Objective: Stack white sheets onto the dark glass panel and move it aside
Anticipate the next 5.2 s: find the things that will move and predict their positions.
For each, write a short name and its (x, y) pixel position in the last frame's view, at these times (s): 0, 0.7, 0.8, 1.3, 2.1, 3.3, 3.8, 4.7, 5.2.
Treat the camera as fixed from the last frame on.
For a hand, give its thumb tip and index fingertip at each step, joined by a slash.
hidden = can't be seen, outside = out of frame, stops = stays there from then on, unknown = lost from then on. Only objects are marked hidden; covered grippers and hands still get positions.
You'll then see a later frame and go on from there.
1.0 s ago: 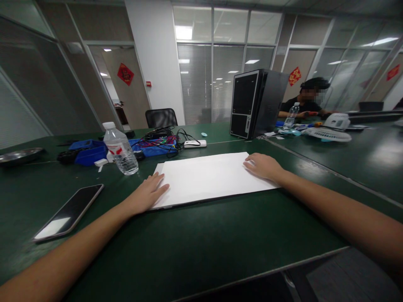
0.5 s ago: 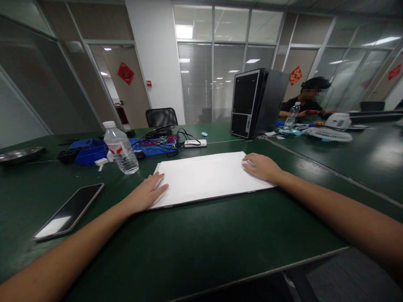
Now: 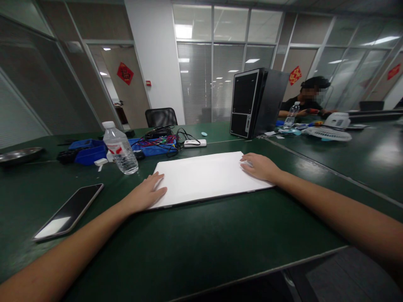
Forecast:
right hand: (242, 165)/(241, 162) (241, 166)/(240, 164) (240, 166)/(240, 165) (241, 164)/(241, 163) (247, 158)/(246, 157) (259, 147)/(252, 146) (254, 153)/(250, 147) (248, 161)/(246, 151) (248, 162)/(246, 155)

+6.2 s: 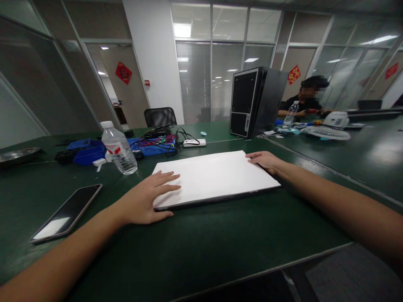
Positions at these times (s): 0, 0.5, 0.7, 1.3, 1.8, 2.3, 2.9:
stack of white sheets: (206, 175) (207, 171) (207, 170) (201, 171) (245, 176) hidden hidden
dark glass panel: (212, 199) (213, 192) (212, 188) (211, 189) (252, 195) (298, 172) (312, 150)
left hand: (169, 212)/(181, 189) (173, 196)/(187, 188) (172, 192)/(180, 189) (182, 194)/(188, 191) (195, 217)/(211, 210) (157, 185)/(155, 182) (155, 185)/(152, 182)
right hand: (247, 163)/(245, 158) (247, 161)/(246, 158) (249, 161)/(247, 158) (242, 180)/(231, 166) (282, 201)/(268, 199) (331, 174)/(324, 163) (318, 147)/(316, 143)

